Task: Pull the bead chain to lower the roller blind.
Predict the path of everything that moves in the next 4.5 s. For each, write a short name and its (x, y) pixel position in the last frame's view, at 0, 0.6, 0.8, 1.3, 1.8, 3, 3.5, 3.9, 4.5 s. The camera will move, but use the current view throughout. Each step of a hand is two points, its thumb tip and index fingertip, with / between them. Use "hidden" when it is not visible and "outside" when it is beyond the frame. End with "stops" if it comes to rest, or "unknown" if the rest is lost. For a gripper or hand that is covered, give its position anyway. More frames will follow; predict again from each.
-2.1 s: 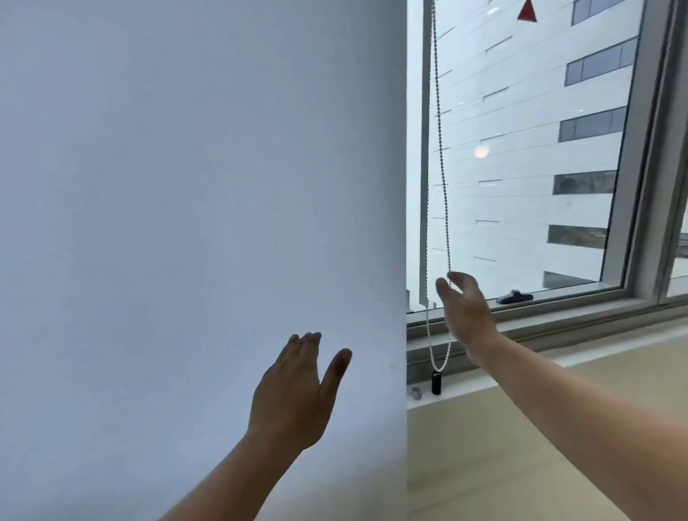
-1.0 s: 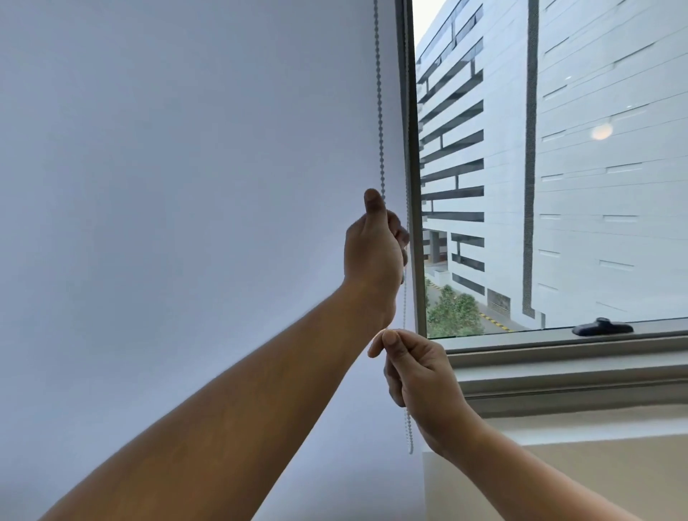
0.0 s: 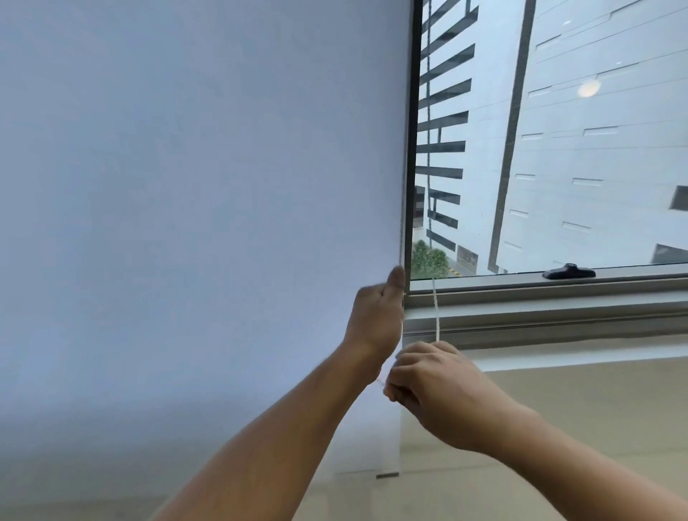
white bead chain: (409, 236) (408, 194) (407, 203) (387, 204) (398, 153) (419, 197) (389, 228) (380, 181) (387, 204)
pale grey roller blind: (202, 245) (203, 239) (206, 246) (203, 236) (209, 229) (227, 237) (232, 231) (224, 219) (214, 201)
left hand: (403, 263)/(397, 313) (402, 278)/(389, 323) (404, 284)/(390, 334) (360, 206)/(397, 235) (387, 157)/(391, 213) (407, 279)/(400, 322) (397, 270)/(408, 288) (372, 192)/(380, 237) (387, 282)/(389, 332)
right hand: (384, 382)/(390, 393) (401, 203)/(394, 225) (402, 211)/(402, 239) (382, 284)/(379, 313) (383, 293)/(383, 323) (420, 205)/(418, 237) (389, 298)/(389, 322) (369, 295)/(375, 324) (395, 337)/(391, 350)

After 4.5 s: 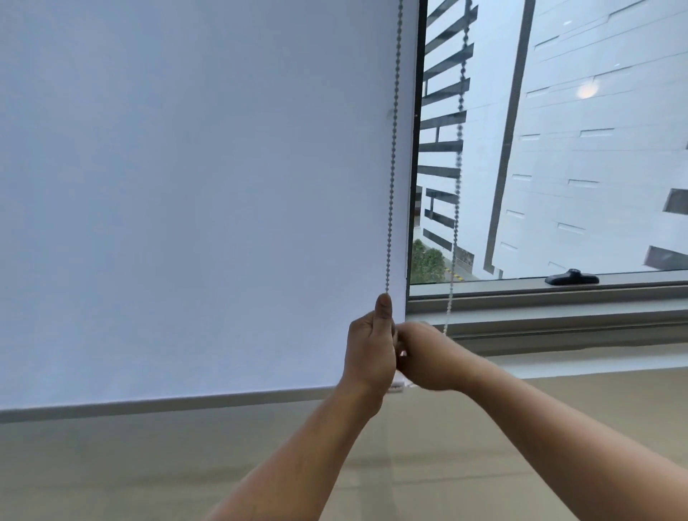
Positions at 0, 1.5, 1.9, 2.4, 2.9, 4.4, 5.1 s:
white bead chain: (390, 209) (387, 171) (388, 206) (390, 178) (386, 182) (391, 199) (413, 133)
pale grey roller blind: (205, 202) (204, 163) (208, 173) (193, 160) (195, 168) (189, 126) (173, 110)
left hand: (389, 294)/(391, 348) (378, 187)/(377, 240) (384, 272)/(371, 317) (382, 274)/(372, 329) (380, 293)/(367, 340) (386, 261)/(373, 309) (412, 272)/(405, 330)
right hand: (396, 351)/(392, 365) (373, 305)/(380, 336) (366, 373)/(376, 398) (390, 184)/(369, 217) (388, 189)/(390, 233) (385, 359)/(378, 381) (415, 134)/(425, 195)

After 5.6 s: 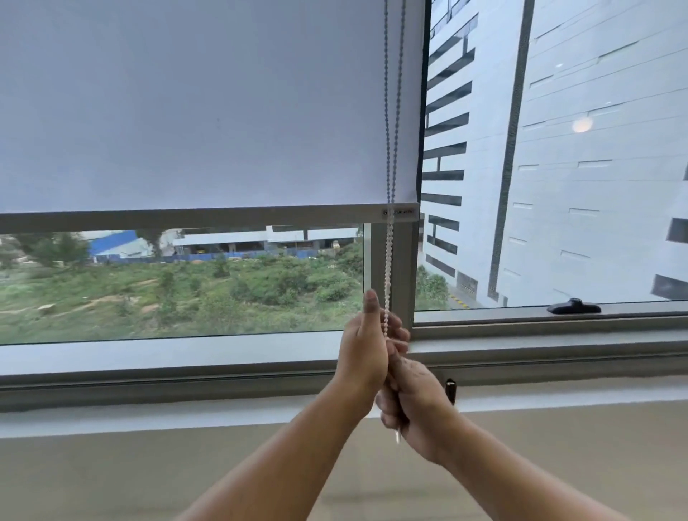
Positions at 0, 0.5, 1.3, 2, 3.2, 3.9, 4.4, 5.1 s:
white bead chain: (390, 226) (394, 210) (420, 238) (404, 217) (390, 222) (402, 224) (385, 170) (382, 198)
pale grey roller blind: (210, 114) (206, 100) (198, 90) (187, 66) hidden hidden hidden hidden
left hand: (371, 289)/(401, 331) (395, 235)/(393, 301) (411, 341)/(398, 390) (355, 346)/(386, 317) (388, 312)/(403, 354) (389, 318)/(413, 337) (368, 177)/(394, 207) (381, 255)/(379, 302)
right hand: (385, 341)/(397, 385) (365, 356)/(385, 395) (421, 194)/(407, 220) (398, 307)/(397, 338) (399, 315)/(392, 320) (399, 239)/(394, 257) (368, 322)/(369, 343) (365, 380)/(364, 407)

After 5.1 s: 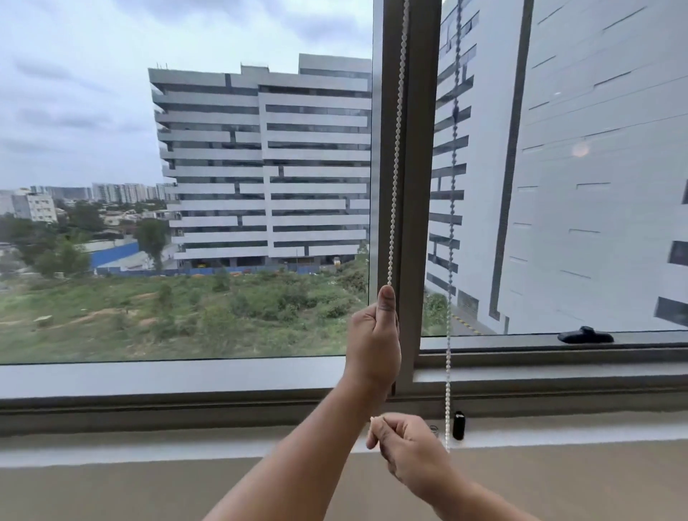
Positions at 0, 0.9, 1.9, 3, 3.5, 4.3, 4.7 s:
white bead chain: (392, 226) (409, 190) (382, 162) (398, 212) (381, 229) (392, 226) (402, 253)
left hand: (392, 287)/(390, 335) (404, 306)/(400, 360) (373, 175)/(383, 223) (385, 333)/(377, 378) (350, 277)/(383, 308) (385, 275)/(391, 333) (397, 348)/(397, 404)
right hand: (373, 418)/(371, 448) (409, 197)/(403, 223) (364, 311)/(367, 340) (395, 220)/(397, 252) (373, 344)/(378, 376) (364, 408)/(371, 450) (410, 291)/(392, 304)

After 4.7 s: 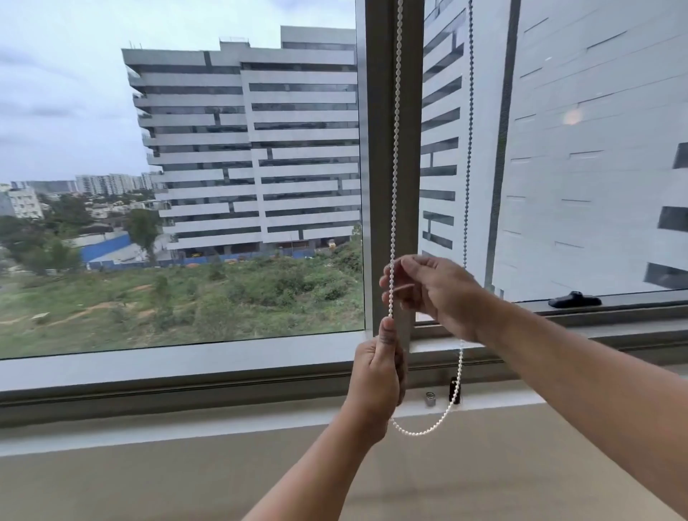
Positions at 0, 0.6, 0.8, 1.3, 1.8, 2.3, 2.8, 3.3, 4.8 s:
white bead chain: (392, 226) (399, 182) (392, 205) (392, 193) (384, 173) (389, 176) (411, 172) (392, 208) (397, 207)
left hand: (391, 318)/(393, 370) (393, 315)/(383, 363) (388, 320)/(394, 364) (357, 283)/(388, 303) (377, 209)/(386, 260) (388, 279)/(386, 328) (406, 281)/(403, 328) (376, 296)/(397, 327) (394, 283)/(400, 335)
right hand: (402, 263)/(385, 277) (404, 187)/(413, 232) (397, 216)/(405, 260) (394, 286)/(398, 326) (377, 312)/(390, 347) (388, 350)/(392, 345) (413, 179)/(414, 223) (392, 304)/(398, 341) (396, 190)/(384, 221)

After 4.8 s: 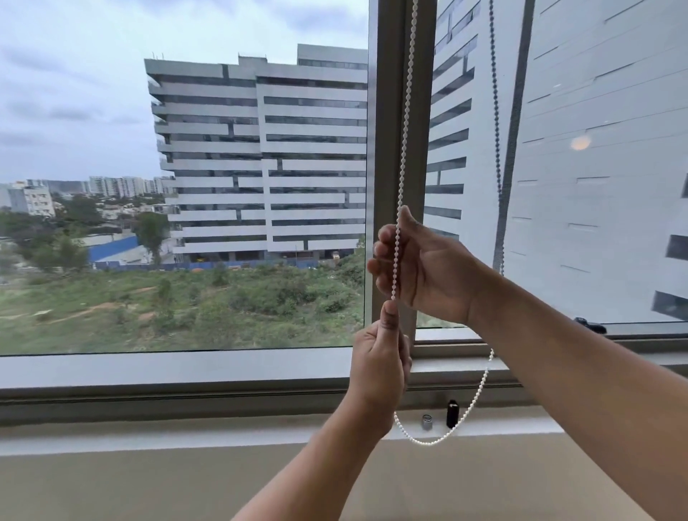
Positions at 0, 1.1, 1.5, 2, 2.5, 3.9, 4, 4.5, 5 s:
white bead chain: (398, 226) (390, 196) (392, 224) (397, 225) (413, 217) (401, 167) (401, 190) (399, 258) (412, 274)
left hand: (392, 301)/(396, 356) (381, 201)/(387, 246) (383, 275)/(377, 318) (385, 297)/(391, 342) (399, 329)/(400, 371) (396, 177)/(406, 229) (399, 208)/(404, 257) (387, 371)/(390, 394) (385, 442)/(389, 438)
right hand: (398, 209)/(384, 239) (384, 301)/(385, 325) (384, 366)/(390, 391) (402, 284)/(390, 304) (413, 240)/(411, 282) (394, 278)/(397, 318) (389, 297)/(390, 336) (376, 434)/(369, 428) (376, 477)/(366, 446)

